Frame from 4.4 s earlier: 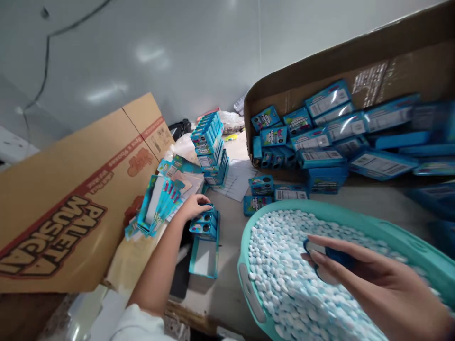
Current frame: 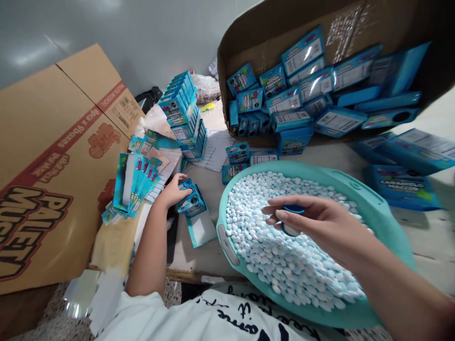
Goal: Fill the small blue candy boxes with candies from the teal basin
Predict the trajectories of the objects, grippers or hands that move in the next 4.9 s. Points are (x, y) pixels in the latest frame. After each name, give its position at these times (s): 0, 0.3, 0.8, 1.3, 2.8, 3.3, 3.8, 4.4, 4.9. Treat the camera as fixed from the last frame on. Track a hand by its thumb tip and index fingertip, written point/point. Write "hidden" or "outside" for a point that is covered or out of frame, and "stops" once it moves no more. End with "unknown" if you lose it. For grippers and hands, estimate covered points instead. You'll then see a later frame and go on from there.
stack of round blue caps: (293, 216) (291, 218) (278, 214) (287, 210) (297, 205) hidden hidden hidden hidden
small blue candy box: (238, 152) (238, 152) (238, 152) (238, 152) (238, 152) (238, 152) (238, 152) (238, 152) (225, 146)
left hand: (204, 188)/(201, 177) (206, 190)/(202, 180) (250, 202)/(249, 198) (277, 209)/(284, 209) (205, 197)/(202, 177) (223, 235)/(225, 229) (207, 213)/(213, 208) (243, 159)/(238, 144) (239, 146)/(240, 133)
right hand: (286, 207)/(280, 203) (283, 210)/(279, 205) (275, 204)/(272, 201) (291, 198)/(282, 196) (287, 202)/(284, 199) unknown

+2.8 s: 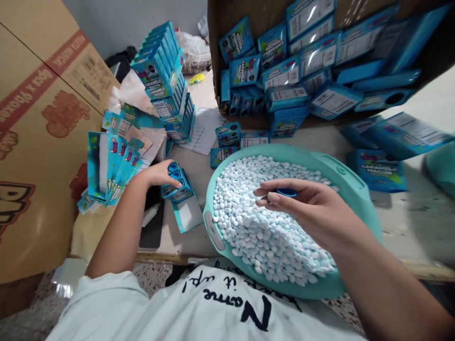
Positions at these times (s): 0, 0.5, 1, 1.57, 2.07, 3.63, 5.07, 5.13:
small blue candy box: (228, 134) (228, 134) (228, 134) (228, 134) (210, 127) (193, 157) stops
small blue candy box: (223, 155) (223, 155) (223, 155) (223, 155) (223, 155) (227, 137) (253, 176) (251, 176)
left hand: (191, 183)/(188, 162) (210, 219)/(211, 213) (193, 200)/(199, 194) (231, 142)/(227, 125) (228, 128)/(229, 113) (242, 146)/(235, 115) (291, 197)/(274, 170) (288, 195)/(273, 169)

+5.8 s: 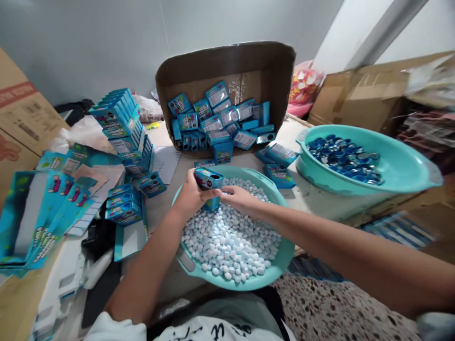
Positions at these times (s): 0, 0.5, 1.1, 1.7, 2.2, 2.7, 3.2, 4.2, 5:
small blue candy box: (209, 182) (209, 177) (213, 178) (216, 191) (221, 196) stops
left hand: (237, 186)/(214, 171) (232, 178)/(211, 158) (221, 182)/(222, 167) (228, 193)/(226, 177) (231, 199)/(230, 184) stops
right hand: (227, 193)/(231, 198) (233, 180)/(226, 192) (245, 174)/(242, 180) (248, 135)/(242, 137) (245, 139)/(246, 145) (243, 139)/(244, 148) (238, 139)/(240, 149) (238, 141)/(238, 148) (236, 133)/(238, 157)

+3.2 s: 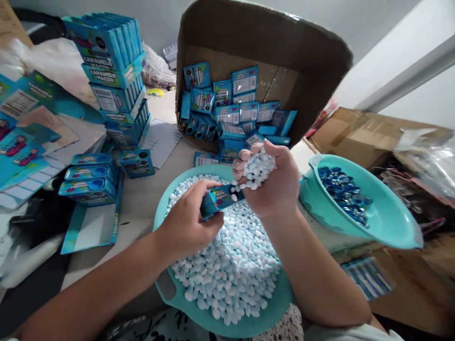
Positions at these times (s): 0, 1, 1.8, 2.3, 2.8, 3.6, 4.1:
small blue candy box: (222, 199) (223, 201) (222, 201) (223, 201) (219, 198) (206, 192) (206, 190)
left hand: (233, 210)/(235, 187) (233, 210)/(237, 189) (233, 209)/(237, 187) (233, 211)/(236, 186) (231, 205)/(234, 183) (229, 198)/(226, 175) (228, 195)/(224, 174)
right hand: (277, 136)/(270, 151) (279, 139)/(273, 150) (285, 127)/(271, 162) (281, 125)/(262, 164) (267, 139)/(251, 169) (228, 173)/(226, 180) (233, 168)/(231, 171)

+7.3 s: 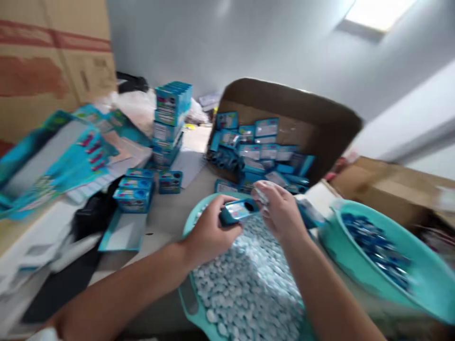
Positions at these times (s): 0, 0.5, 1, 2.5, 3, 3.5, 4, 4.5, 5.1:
small blue candy box: (239, 210) (247, 224) (247, 225) (249, 226) (248, 226) (247, 225) (245, 221) (240, 216) (236, 214)
left hand: (253, 223)/(253, 201) (256, 234)/(265, 214) (258, 235)/(265, 214) (258, 234)/(266, 218) (258, 235)/(266, 219) (259, 235)/(266, 215) (256, 230)/(262, 211) (254, 224)/(256, 205) (254, 220)/(255, 202)
right hand: (268, 179)/(272, 188) (284, 180)/(285, 186) (284, 181)/(284, 188) (285, 183)/(281, 191) (287, 184)/(281, 188) (292, 183)/(281, 197) (294, 185)/(277, 189) (276, 198)/(271, 178) (257, 209)/(255, 203)

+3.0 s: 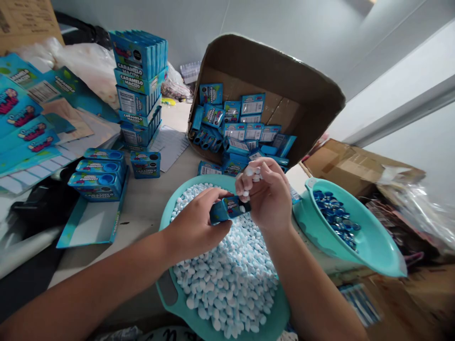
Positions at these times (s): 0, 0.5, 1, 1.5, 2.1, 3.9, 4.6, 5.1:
small blue candy box: (230, 208) (229, 208) (226, 204) (221, 199) (216, 197) (213, 185) (142, 165) (141, 172)
left hand: (239, 217)/(247, 200) (240, 217)/(247, 197) (237, 213)/(244, 193) (235, 206)/(238, 187) (235, 203)/(237, 184) (239, 191)/(225, 170) (160, 174)/(163, 159) (155, 173)/(155, 163)
right hand: (271, 162)/(264, 167) (277, 161)/(264, 177) (279, 163)/(261, 168) (258, 178)/(254, 155) (239, 191)/(236, 185) unknown

